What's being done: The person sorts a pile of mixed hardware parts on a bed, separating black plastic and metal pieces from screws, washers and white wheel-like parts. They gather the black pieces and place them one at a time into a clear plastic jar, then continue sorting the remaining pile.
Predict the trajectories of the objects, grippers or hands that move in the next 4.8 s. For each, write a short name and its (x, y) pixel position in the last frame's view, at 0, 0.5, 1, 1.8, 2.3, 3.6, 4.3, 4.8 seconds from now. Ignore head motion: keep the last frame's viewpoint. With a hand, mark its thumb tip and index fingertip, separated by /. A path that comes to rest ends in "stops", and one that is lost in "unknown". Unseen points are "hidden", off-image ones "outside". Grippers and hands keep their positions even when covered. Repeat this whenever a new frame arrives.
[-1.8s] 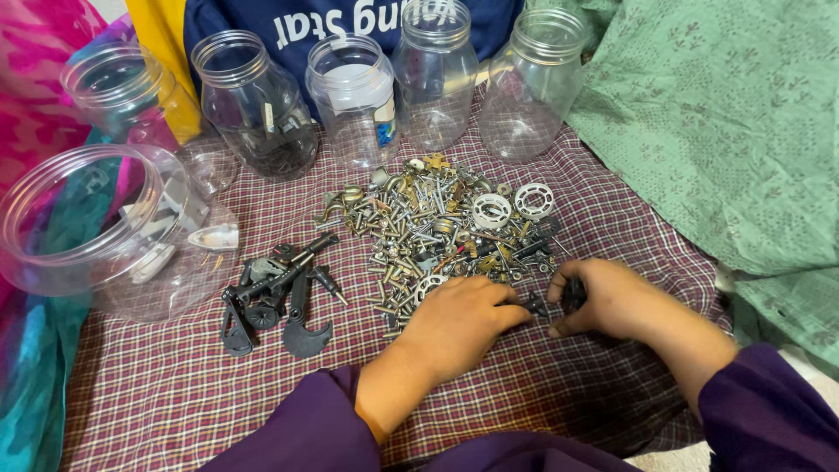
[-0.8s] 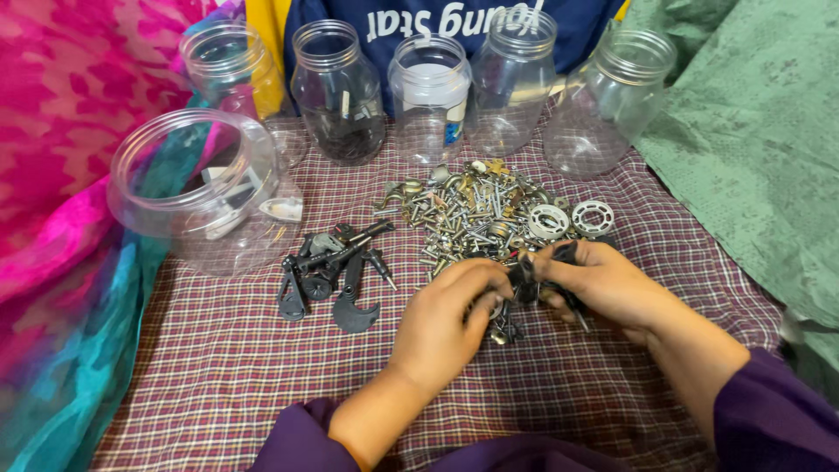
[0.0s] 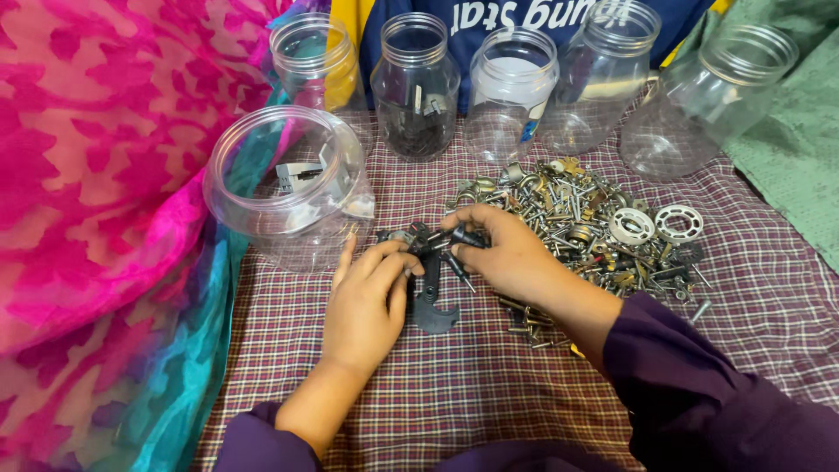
white slotted wheel: (570, 291) (570, 291) hidden hidden hidden (531, 290) (547, 286) (547, 286)
black pin with metal tip: hidden hidden hidden (678, 269) (683, 281) (704, 266) (687, 258) (615, 252)
short black plastic part: hidden hidden hidden hidden (622, 272) (642, 270) (652, 269) (528, 241)
left hand: (404, 275)/(413, 269) (417, 292)/(409, 268) (505, 278)/(507, 248) (647, 286)/(644, 262) (598, 276)/(579, 239) (643, 280)/(643, 267) (662, 283)/(660, 257) (543, 250)/(532, 230)
right hand: (453, 251)/(443, 226) (434, 262)/(412, 230) (530, 242)/(518, 218) (673, 288)/(669, 261) (667, 296)/(666, 274) (695, 275)/(686, 248) (668, 258)/(660, 249) (614, 259)/(596, 246)

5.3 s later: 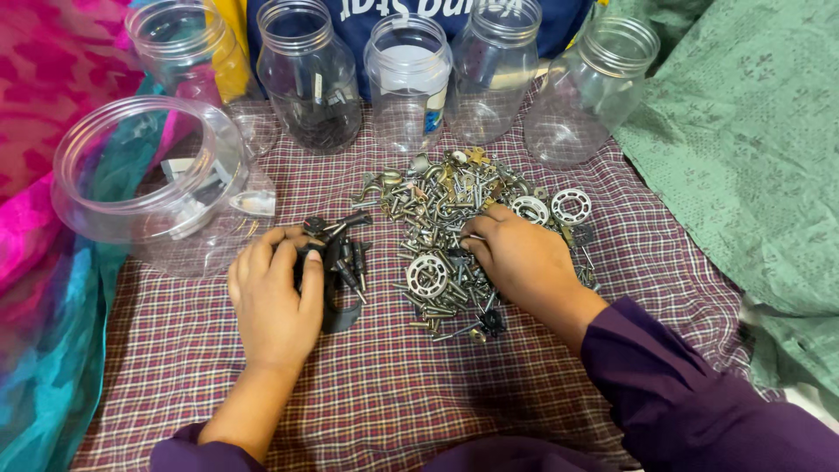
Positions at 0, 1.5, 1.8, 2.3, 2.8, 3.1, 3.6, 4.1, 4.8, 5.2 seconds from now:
clear plastic jar with black parts: (309, 79) (309, 79) (305, 77) (288, 118) (261, 135) (239, 134) stops
long black rod: (346, 224) (346, 224) (346, 224) (346, 224) (346, 224) (341, 235) (332, 253) (325, 241) (294, 74) hidden
left hand: (315, 256)/(310, 248) (347, 302)/(295, 238) (347, 303)/(300, 239) (343, 302)/(296, 240) (335, 295)/(299, 253) (338, 303)/(289, 243) (336, 304)/(294, 245) stops
right hand: (466, 242)/(467, 238) (306, 123)/(269, 42) (314, 119)/(269, 14) (297, 143)/(298, 125) (290, 159)/(279, 91) (320, 243)/(315, 201) (343, 257)/(325, 239) (326, 226)/(317, 216) (285, 69)/(260, 51) (299, 116)/(273, 99)

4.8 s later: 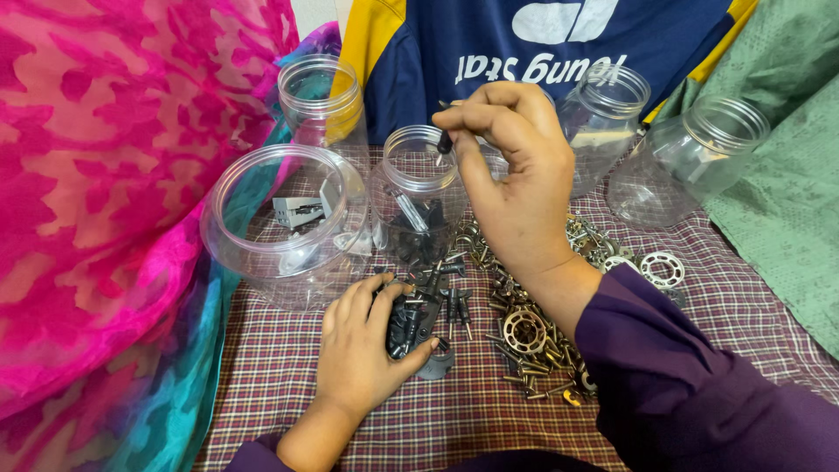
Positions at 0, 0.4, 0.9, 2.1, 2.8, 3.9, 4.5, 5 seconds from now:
small bunch of black pins: hidden hidden hidden (433, 215) (457, 133) hidden hidden hidden
right hand: (458, 141)/(447, 127) (449, 178)/(435, 162) (424, 335)/(411, 288) (433, 235)/(442, 204) (411, 211)/(439, 109) (413, 223)/(421, 141) (423, 349)/(407, 299) (424, 338)/(411, 303)

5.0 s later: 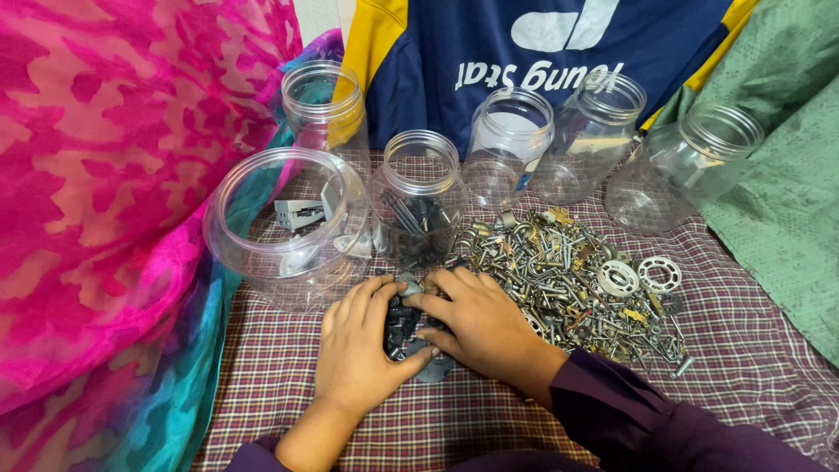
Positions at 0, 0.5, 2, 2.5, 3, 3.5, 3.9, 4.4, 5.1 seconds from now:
handful of flat black parts: hidden hidden hidden hidden (360, 337) (371, 352) (373, 331) (382, 317) (404, 177)
left hand: (430, 353)/(398, 286) (425, 351)/(400, 283) (412, 325)/(401, 297) (394, 349)/(400, 301) (380, 341)/(366, 294) (373, 381)/(399, 289) (370, 359)/(395, 313) (399, 326)/(395, 300) (410, 170)/(410, 137)
right hand: (424, 339)/(412, 305) (415, 345)/(403, 314) (424, 228)/(426, 202) (428, 235)/(428, 212) (427, 232)/(424, 209) (429, 228)/(426, 204) (429, 227)/(426, 204) (431, 227)/(428, 205) (429, 246)/(425, 224)

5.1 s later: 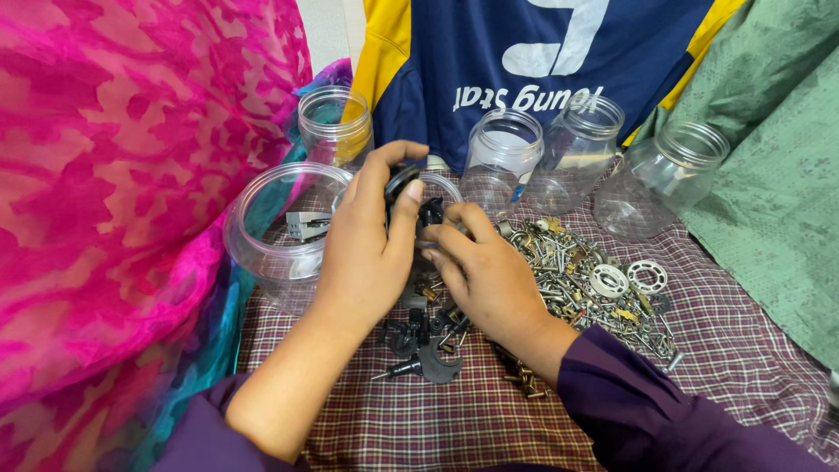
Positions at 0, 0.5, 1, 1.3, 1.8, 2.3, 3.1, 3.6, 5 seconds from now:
clear plastic jar with black parts: (427, 226) (432, 217) (436, 209) (443, 217) (423, 223) (420, 224) (420, 225) (418, 226) (430, 237)
handful of flat black parts: (409, 191) (444, 191) hidden hidden hidden hidden hidden hidden hidden
handful of small black parts: (413, 321) (413, 321) (413, 321) (413, 321) (413, 321) (415, 337) (408, 341) (411, 328) (452, 187)
left hand: (415, 186)/(415, 157) (450, 200)/(455, 176) (452, 179)/(444, 174) (440, 196)/(443, 176) (437, 362)/(422, 296) (410, 350)/(417, 319) (404, 325)/(408, 318) (413, 333)/(415, 320) (437, 192)/(445, 185)
right hand: (430, 257)/(426, 237) (439, 262)/(430, 237) (432, 262)/(428, 241) (440, 255)/(437, 227) (439, 256)/(434, 200) (442, 255)/(432, 206) (442, 254)/(433, 214) (441, 254)/(434, 211) (444, 247)/(436, 225)

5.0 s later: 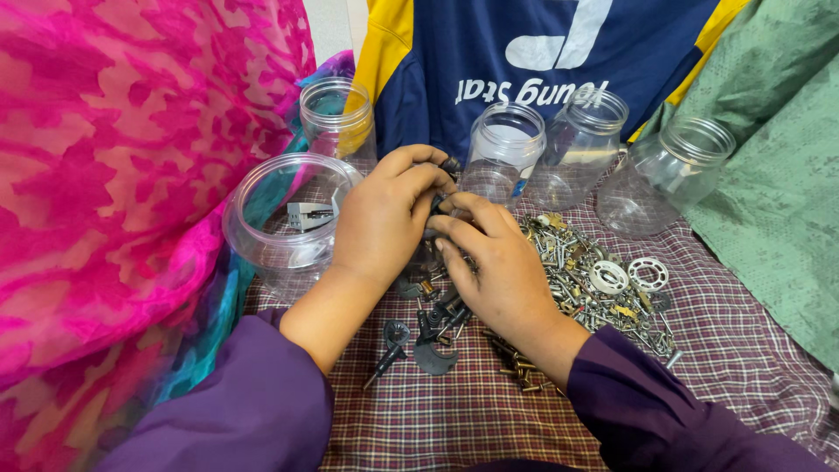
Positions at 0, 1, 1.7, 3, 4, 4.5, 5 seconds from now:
clear plastic jar with black parts: (427, 236) (418, 219) (414, 222) (420, 230) (417, 225) stops
flat black hook-shaped piece: (433, 359) (433, 359) (433, 359) (433, 359) (426, 307) (424, 290) (409, 297)
left hand: (434, 190)/(443, 183) (440, 321)/(444, 274) (414, 336)/(411, 299) (440, 259)/(384, 185) (438, 257)/(381, 179) stops
right hand: (441, 246)/(433, 223) (445, 246)/(432, 223) (444, 244)/(428, 219) (457, 281)/(464, 251) (427, 335)/(407, 324) (447, 320)/(422, 293) (444, 321)/(436, 308)

